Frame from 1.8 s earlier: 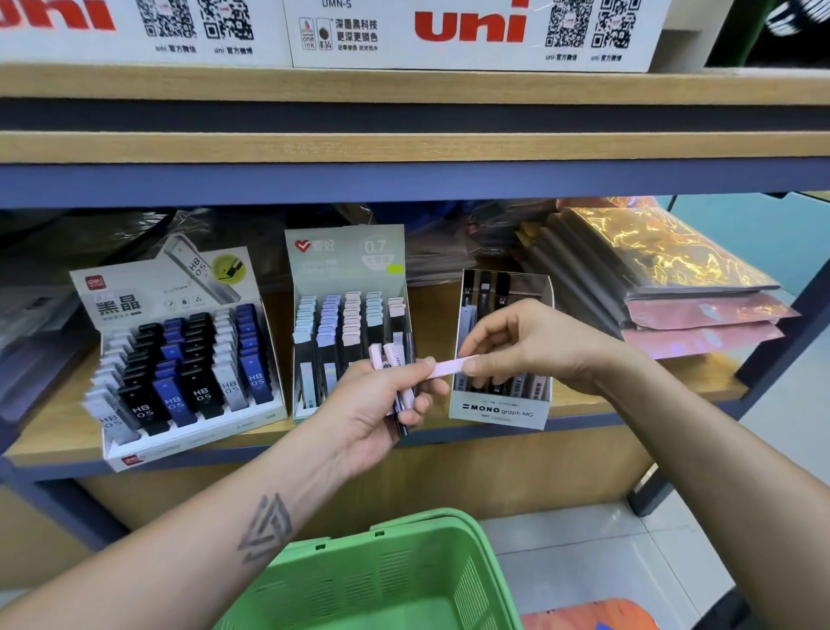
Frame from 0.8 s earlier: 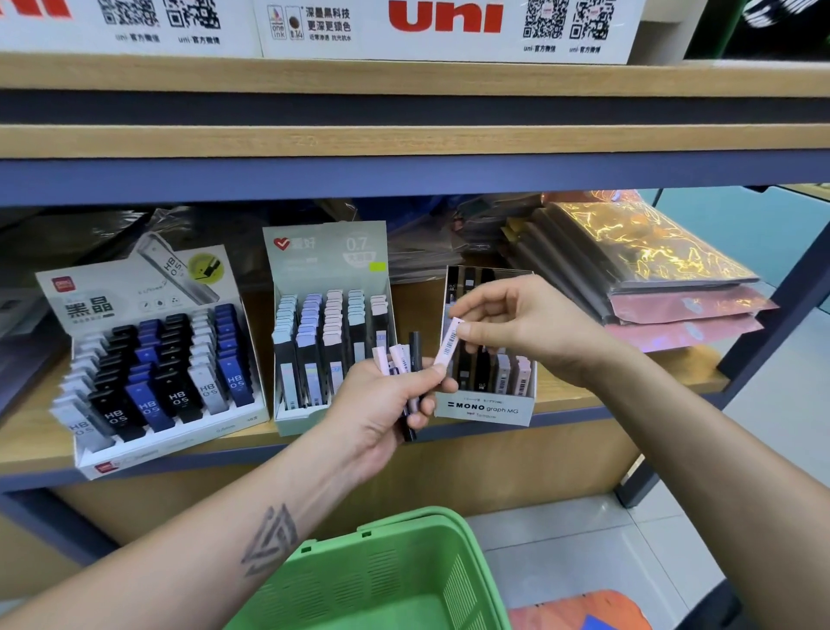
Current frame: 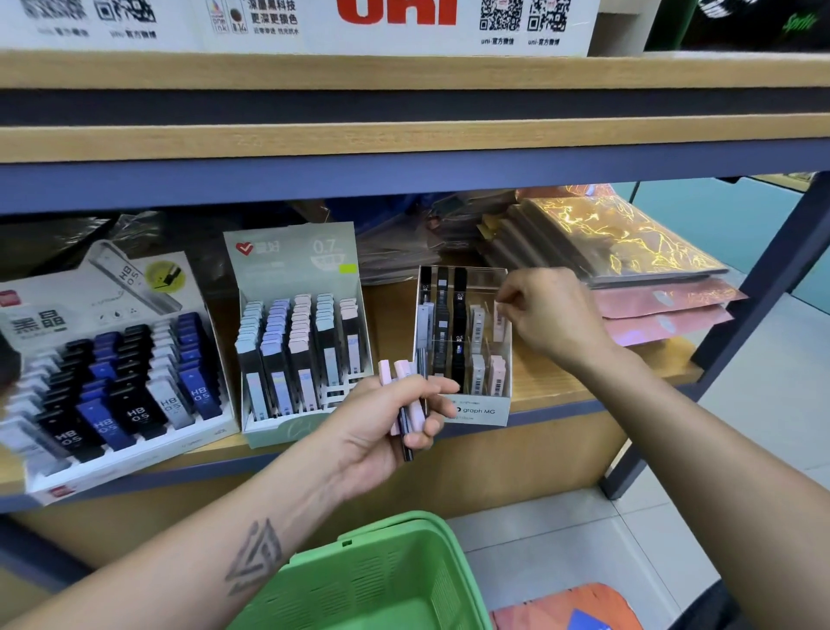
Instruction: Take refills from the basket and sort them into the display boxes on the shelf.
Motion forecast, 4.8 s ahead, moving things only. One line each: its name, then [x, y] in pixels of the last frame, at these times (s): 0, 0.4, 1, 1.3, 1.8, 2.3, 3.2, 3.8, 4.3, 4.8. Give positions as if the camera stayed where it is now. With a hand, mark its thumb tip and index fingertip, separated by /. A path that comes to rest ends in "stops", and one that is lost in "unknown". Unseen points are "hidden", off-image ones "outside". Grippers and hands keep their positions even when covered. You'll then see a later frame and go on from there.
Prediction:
bunch of pink, pale and black refill cases: [405, 400] [405, 405] [378, 401] [357, 388] [355, 383] [360, 381] [384, 373] [390, 376] [369, 379] [370, 385]
dark grey refill case: [421, 370] [429, 374] [416, 387] [417, 367] [416, 371] [419, 359] [451, 359] [460, 283] [443, 283] [441, 286]
left hand: [443, 393]/[456, 395] [447, 397]/[458, 394] [418, 391]/[420, 389] [397, 374]/[400, 373] [396, 382]/[403, 367] [406, 381]/[407, 372] [424, 366]/[422, 361] [431, 369]/[435, 366] [412, 373]/[416, 373] [413, 383]/[416, 382]
right hand: [503, 300]/[498, 297] [482, 311]/[477, 315] [429, 365]/[427, 361] [439, 366]/[439, 356] [433, 391]/[427, 367] [448, 358]/[439, 340] [482, 377]/[463, 344] [475, 274]/[476, 252] [452, 261]/[447, 247] [454, 267]/[446, 267]

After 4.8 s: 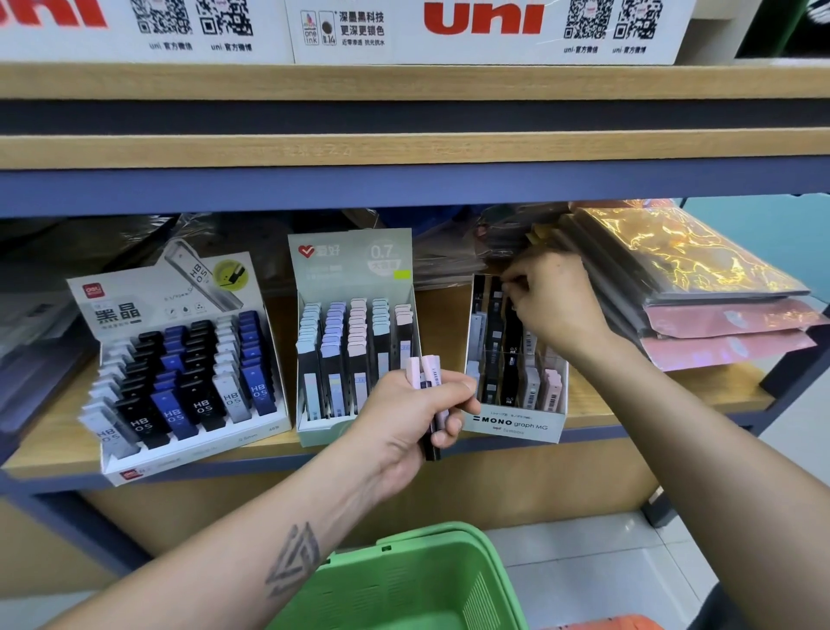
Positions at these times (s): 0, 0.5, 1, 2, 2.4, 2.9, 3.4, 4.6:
bunch of pink, pale and black refill cases: [427, 394] [429, 408] [406, 400] [427, 391] [421, 394] [410, 393] [418, 397] [433, 404]
pale lavender refill case: hidden [442, 392] [466, 372] [484, 364] [495, 312] [476, 341] [512, 303] [535, 342]
pink refill case: hidden hidden hidden hidden hidden hidden [428, 379] [445, 384]
left hand: [472, 394]/[474, 393] [476, 415]/[487, 403] [447, 393]/[452, 391] [472, 397]/[468, 392] [461, 395]/[463, 392] [452, 393]/[455, 393] [460, 396]/[462, 399] [475, 404]/[476, 403]
right hand: [512, 278]/[502, 277] [450, 373]/[438, 366] [493, 363]/[482, 352] [513, 359]/[501, 339] [513, 294]/[503, 282] [485, 324]/[474, 317] [536, 280]/[528, 273] [540, 336]/[534, 313]

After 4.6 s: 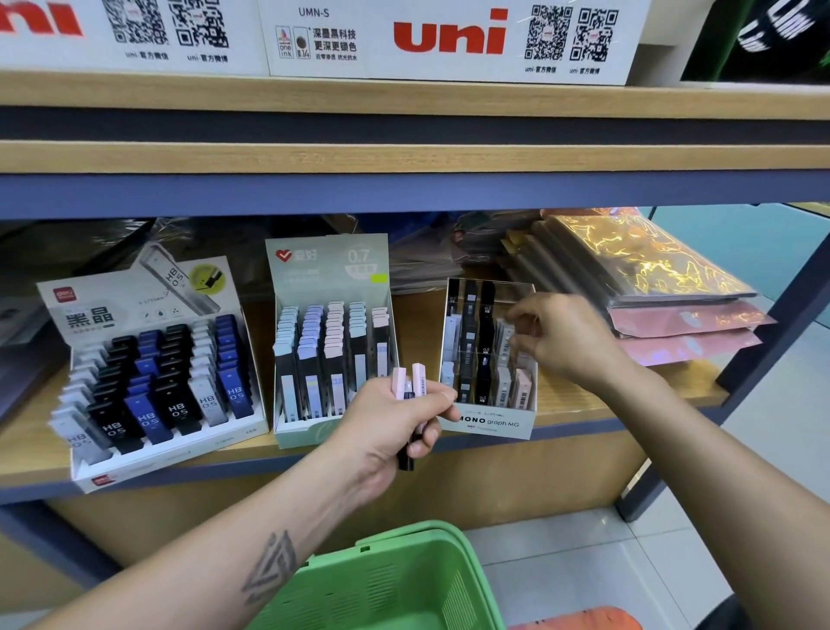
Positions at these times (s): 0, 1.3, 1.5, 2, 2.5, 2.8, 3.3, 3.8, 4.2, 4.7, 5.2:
bunch of pink, pale and black refill cases: [407, 403] [411, 414] [417, 418] [430, 422] [432, 423] [441, 437] [413, 438] [432, 415] [448, 416] [450, 414] [442, 404]
pink refill case: [419, 383] [483, 339] [531, 312] [529, 341] hidden hidden hidden hidden hidden hidden hidden
pink refill case: [398, 386] [404, 385] [413, 391] [427, 394] [427, 403] [428, 403] [459, 367] [484, 312] [536, 320] [524, 350] hidden
black refill case: hidden hidden hidden hidden [436, 443] [446, 453] [414, 438] [435, 418] [456, 421] [457, 416] [450, 401]
pale lavender refill case: hidden hidden hidden hidden hidden hidden hidden [420, 407] [437, 410] [440, 414] [433, 404]
left hand: [447, 402]/[449, 402] [456, 395]/[461, 403] [468, 404]/[470, 406] [478, 410]/[479, 413] [471, 426]/[484, 404] [475, 424]/[484, 411] [447, 402]/[449, 398] [454, 380]/[461, 380] [461, 405]/[474, 381] [469, 423]/[481, 394] [461, 419]/[485, 397]
right hand: [511, 337]/[505, 315] [506, 326]/[505, 314] [550, 299]/[550, 289] [529, 319]/[526, 314] [486, 333]/[475, 329] [438, 387]/[424, 375] [477, 354]/[470, 345] [486, 318]/[480, 315] [538, 306]/[535, 289] [527, 328]/[524, 326] [447, 369]/[438, 363]

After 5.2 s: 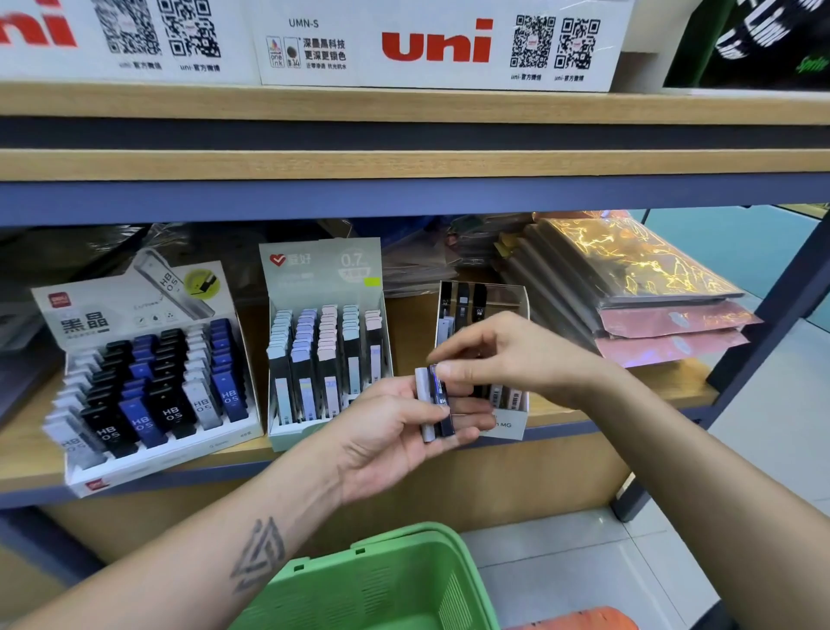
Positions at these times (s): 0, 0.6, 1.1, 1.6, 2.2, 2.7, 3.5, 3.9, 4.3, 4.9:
black refill case: [441, 401] [433, 395] [470, 289] [484, 290] [459, 278] [452, 292] hidden hidden hidden hidden
pale lavender refill case: [424, 404] [389, 386] [396, 389] [397, 393] [395, 397] [392, 398] [405, 400] [430, 342] [457, 314] [504, 327]
left hand: [452, 419]/[476, 397] [431, 387]/[432, 395] [433, 382]/[434, 379] [433, 391]/[438, 386] [430, 397]/[436, 396] [427, 398]/[433, 397] [427, 426]/[453, 401] [424, 404]/[426, 383] [426, 411]/[441, 344] [451, 409]/[458, 346]
right hand: [438, 370]/[430, 364] [441, 394]/[441, 370] [492, 277]/[491, 258] [496, 267]/[490, 254] [470, 259]/[463, 246] [457, 270]/[452, 263] [389, 329]/[396, 336] [450, 319]/[448, 307] [467, 291]/[463, 282] [514, 304]/[511, 298]

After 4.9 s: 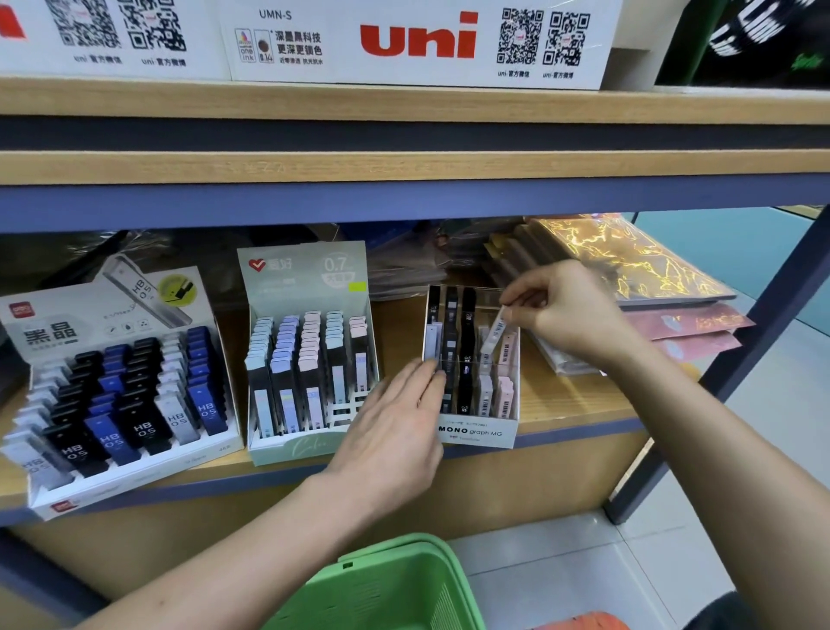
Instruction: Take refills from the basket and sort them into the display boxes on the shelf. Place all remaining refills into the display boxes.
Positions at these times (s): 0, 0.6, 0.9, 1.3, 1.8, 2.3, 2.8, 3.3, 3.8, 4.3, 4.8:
pale lavender refill case: [494, 334] [492, 345] [490, 349] [487, 352] hidden hidden hidden hidden hidden hidden hidden
left hand: [439, 420]/[447, 353] [457, 412]/[459, 353] [456, 412]/[460, 353] [456, 412]/[460, 353] [407, 430]/[417, 417] outside outside outside outside outside [366, 615]/[372, 598]
right hand: [505, 310]/[500, 303] [495, 323]/[491, 314] [498, 325]/[494, 323] [508, 339]/[493, 341] [448, 406]/[424, 405] outside outside outside outside outside outside

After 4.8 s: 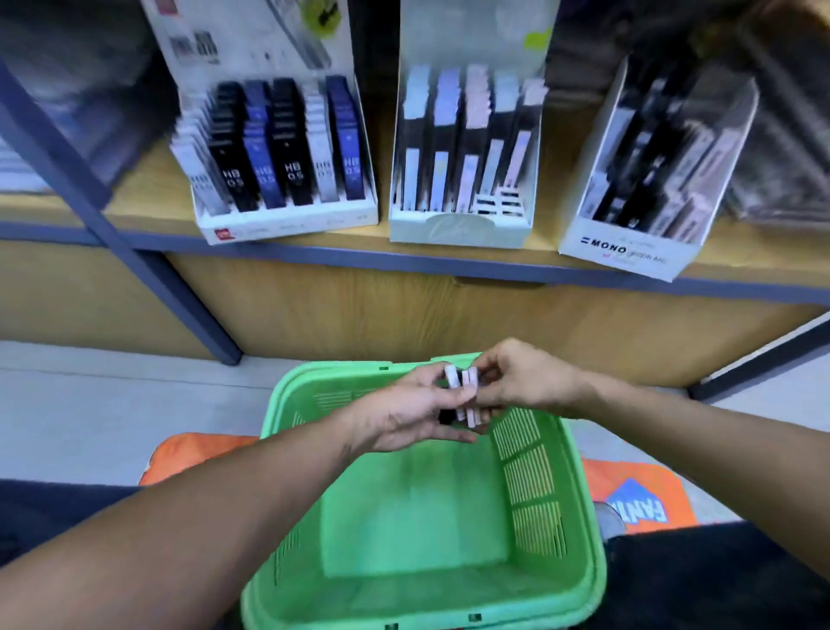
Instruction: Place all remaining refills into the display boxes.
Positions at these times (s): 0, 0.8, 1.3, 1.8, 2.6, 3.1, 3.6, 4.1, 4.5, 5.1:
small bunch of mixed refill cases: [460, 395] [558, 168] [660, 130] [678, 149] [672, 161] [670, 160] [673, 162] [668, 166] [663, 170] [665, 177]
pink refill case: hidden [603, 162] [783, 58] [756, 123] [784, 117] [726, 159] [727, 157] [717, 171] [715, 174] [720, 168]
left hand: [480, 390]/[482, 382] [586, 159]/[587, 176] [691, 113]/[674, 134] [685, 158]/[688, 157] [683, 168]/[688, 164] [679, 169]/[686, 163] [678, 174]/[687, 167] [673, 180]/[683, 171] [668, 185]/[680, 175] [674, 190]/[682, 185]
right hand: [467, 402]/[473, 403] [614, 185]/[607, 159] [823, 50]/outside [787, 100]/[791, 78] [796, 73]/[812, 72] [730, 123]/[746, 119] [727, 143]/[737, 100] [722, 144]/[711, 144] [713, 153]/[699, 162] [743, 139]/[710, 143]

